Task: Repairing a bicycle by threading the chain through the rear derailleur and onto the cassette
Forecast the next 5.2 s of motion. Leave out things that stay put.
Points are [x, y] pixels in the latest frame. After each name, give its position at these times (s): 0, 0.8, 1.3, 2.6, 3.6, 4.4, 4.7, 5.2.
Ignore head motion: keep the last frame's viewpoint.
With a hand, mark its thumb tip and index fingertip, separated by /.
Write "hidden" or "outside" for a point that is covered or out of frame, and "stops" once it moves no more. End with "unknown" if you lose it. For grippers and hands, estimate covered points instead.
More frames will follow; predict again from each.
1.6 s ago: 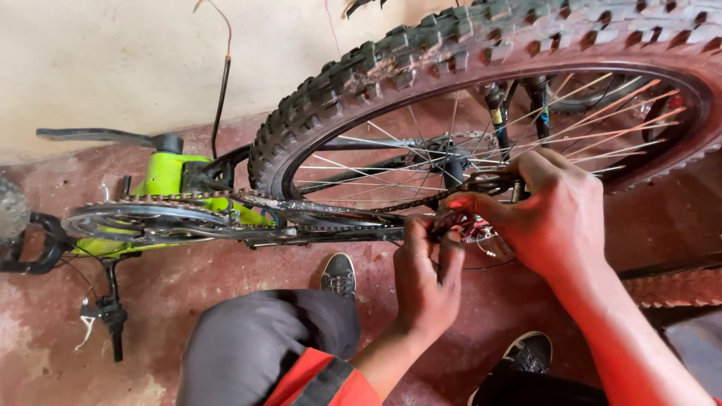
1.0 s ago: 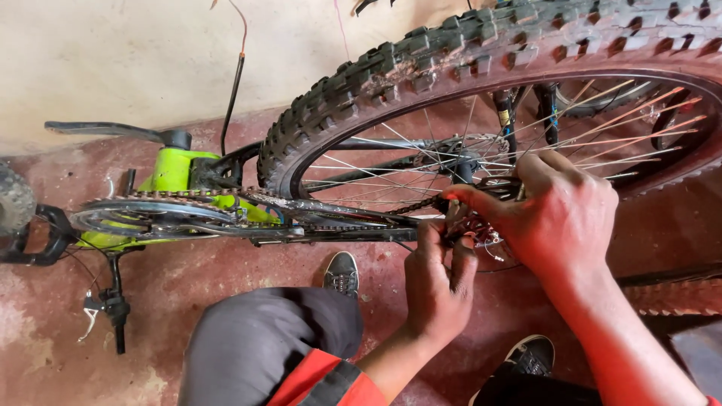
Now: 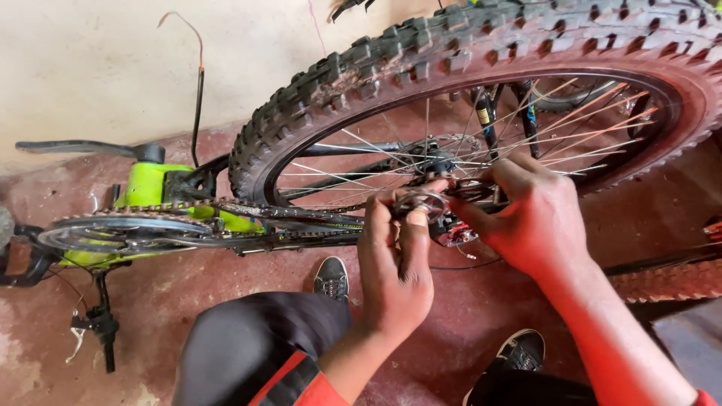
bicycle chain: [338, 210] [342, 203] [317, 207] [338, 197] [338, 192] [339, 191] [340, 193] [346, 197]
rear derailleur cage with pulley: [422, 205] [442, 193] [404, 198] [441, 194] [454, 191] stops
folding hex multi-tool: [496, 194] hidden hidden [487, 219] [493, 220] hidden hidden hidden
left hand: [417, 215]/[423, 198] [438, 206]/[440, 197] [404, 205]/[404, 197] [419, 211]/[418, 202] [439, 203]/[438, 198] [439, 207]/[435, 200] [444, 204]/[437, 195] [447, 197]/[438, 189]
right hand: [457, 205]/[489, 188] [462, 188]/[467, 200] [466, 185]/[448, 188] [492, 175]/[476, 179] [498, 174]/[484, 174] [482, 176]/[480, 186] [479, 176]/[480, 186] [484, 173]/[477, 186]

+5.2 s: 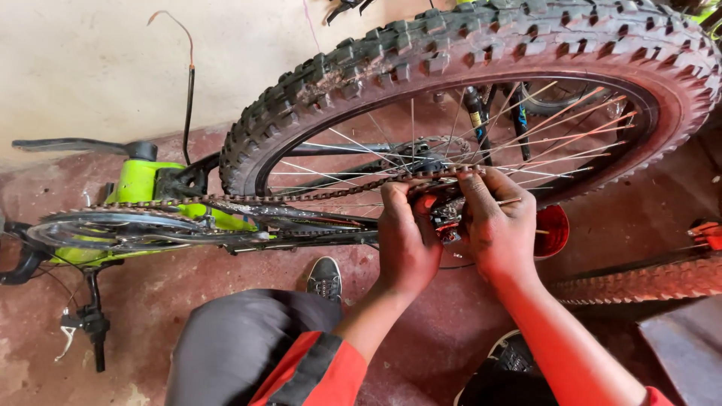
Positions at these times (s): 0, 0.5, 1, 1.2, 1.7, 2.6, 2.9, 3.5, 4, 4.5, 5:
bicycle chain: [333, 194] [331, 190] [333, 193] [334, 189] [340, 201] [342, 202] [347, 200] [340, 191] [344, 188] stops
rear derailleur cage with pulley: [440, 184] [445, 186] [444, 184] [450, 183] [452, 186] [458, 188] [465, 184] [460, 180] [465, 180] stops
folding hex multi-tool: hidden hidden hidden hidden hidden [486, 219] [490, 215] [488, 216] [495, 230] [501, 243] [511, 231]
left hand: [433, 195]/[424, 187] [435, 197]/[424, 189] [434, 195]/[425, 187] [436, 194]/[429, 192] [439, 196]/[439, 185] [440, 197]/[451, 182] [439, 195]/[452, 177] [454, 197]/[451, 171] [451, 197]/[456, 178] stops
right hand: [468, 171]/[461, 183] [475, 173]/[473, 209] [471, 215]/[468, 230] [474, 219]/[471, 235] [476, 223]/[469, 236] [475, 225]/[469, 230] [478, 222]/[476, 227] [472, 222]/[469, 220] [482, 265]/[460, 254] [474, 237]/[459, 224] [483, 219]/[474, 201]

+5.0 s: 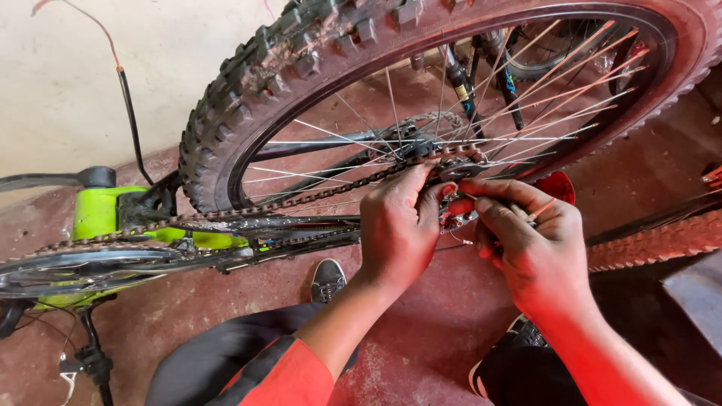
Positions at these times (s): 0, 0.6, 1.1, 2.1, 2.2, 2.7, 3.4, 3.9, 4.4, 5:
bicycle chain: [327, 193] [320, 195] [320, 196] [313, 200] [311, 201] [306, 201] [321, 199] [321, 191] [324, 177] [342, 176]
rear derailleur cage with pulley: [458, 167] [458, 167] [461, 169] [461, 169] [459, 168] [457, 169] [454, 173] [456, 171] [465, 160] [482, 156]
folding hex multi-tool: [517, 214] [499, 208] [497, 212] [501, 211] [499, 210] [496, 208] [495, 212] [491, 212] [495, 200] [520, 193]
left hand: [438, 190]/[446, 162] [424, 200]/[442, 161] [427, 195]/[442, 162] [427, 196]/[443, 163] [429, 197]/[441, 165] [428, 196]/[437, 169] [432, 191]/[420, 188] [430, 186]/[428, 169] [445, 176]/[442, 160] [468, 177]/[473, 151]
right hand: [483, 205]/[469, 186] [462, 207]/[462, 192] [458, 202]/[467, 192] [468, 213]/[475, 188] [469, 216]/[475, 188] [466, 213]/[466, 192] [461, 209]/[462, 196] [460, 211]/[460, 190] [452, 185]/[465, 184] [481, 179]/[505, 182]

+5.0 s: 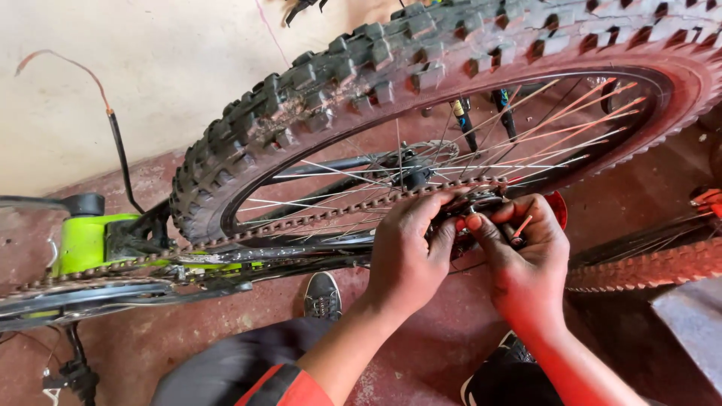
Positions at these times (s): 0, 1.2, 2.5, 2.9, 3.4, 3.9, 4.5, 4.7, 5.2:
bicycle chain: [327, 214] [338, 215] [342, 213] [340, 213] [339, 213] [344, 212] stops
rear derailleur cage with pulley: [472, 200] [486, 200] [486, 199] [484, 198] [484, 198] [490, 198] stops
folding hex multi-tool: [510, 233] [517, 234] [503, 247] [497, 247] [497, 249] [499, 249] [505, 252] [505, 254] [518, 243]
left hand: [457, 219]/[462, 195] [477, 220]/[472, 200] [474, 218]/[476, 196] [472, 218]/[473, 197] [473, 218]/[472, 197] [475, 216]/[481, 196] [475, 213]/[496, 192] [476, 215]/[478, 203] [484, 218]/[487, 200]
right hand: [471, 217]/[495, 221] [483, 217]/[499, 226] [487, 239]/[480, 231] [482, 240]/[481, 231] [471, 256]/[499, 244] [474, 246]/[476, 238] [482, 243]/[485, 238] [514, 230]/[487, 250] [509, 239]/[509, 234]

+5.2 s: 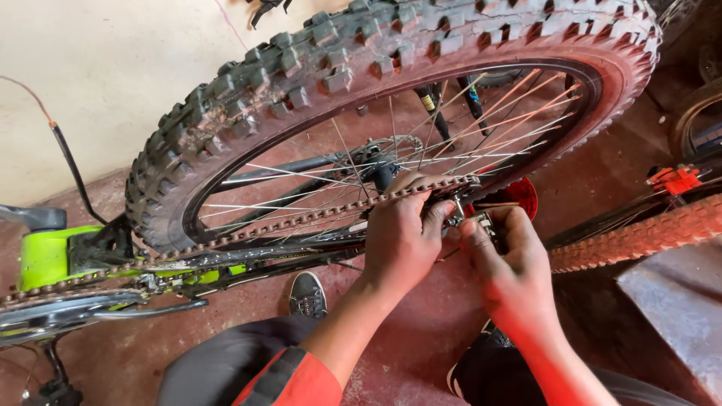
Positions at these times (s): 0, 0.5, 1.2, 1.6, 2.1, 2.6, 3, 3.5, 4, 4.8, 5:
folding hex multi-tool: [483, 229] [476, 231] [477, 238] [480, 240] [477, 241] [470, 244] [475, 235] [477, 230] [473, 231] [474, 246] [476, 242]
right hand: [473, 226]/[475, 221] [468, 228]/[469, 229] [455, 239]/[472, 238] [503, 211]/[466, 230] [496, 213]/[466, 236] [485, 220]/[459, 236] [457, 243]/[474, 229] [485, 223]/[485, 234] [458, 237]/[466, 222] [491, 215]/[460, 241] [471, 232]/[469, 235]

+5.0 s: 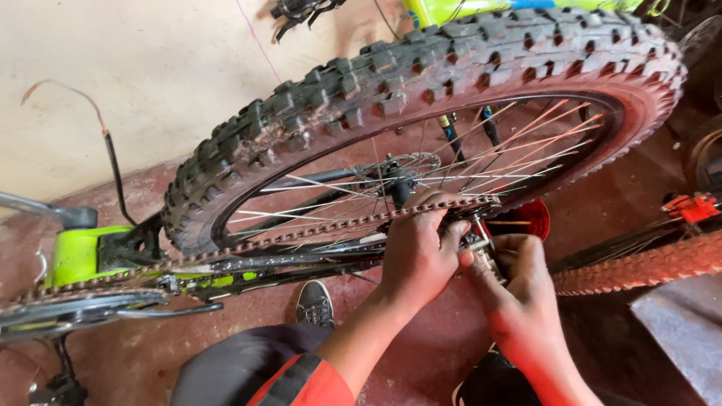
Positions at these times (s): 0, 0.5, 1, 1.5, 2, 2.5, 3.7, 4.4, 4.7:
bicycle chain: [327, 228] [327, 227] [327, 224] [321, 219] [309, 235] [282, 249] [231, 283] [226, 294] [221, 293]
rear derailleur cage with pulley: [474, 211] [472, 210] [468, 210] [465, 209] [429, 212] [403, 211] [335, 257] [330, 264] [329, 262]
folding hex multi-tool: [487, 259] [497, 254] [489, 246] [488, 260] [439, 249] [433, 263] [357, 313] [352, 321] [348, 323]
left hand: [460, 226]/[465, 207] [458, 226]/[457, 215] [458, 225]/[466, 203] [451, 224]/[475, 199] [421, 222]/[445, 184] [393, 226]/[408, 202] [329, 262]/[337, 248] [326, 270]/[330, 256] [324, 269]/[329, 255]
right hand: [483, 250]/[480, 252] [484, 252]/[481, 247] [482, 249]/[482, 235] [493, 237]/[470, 234] [440, 259]/[437, 225] [418, 269]/[408, 241] [372, 284]/[348, 297] [369, 287]/[350, 317] [351, 301]/[349, 303]

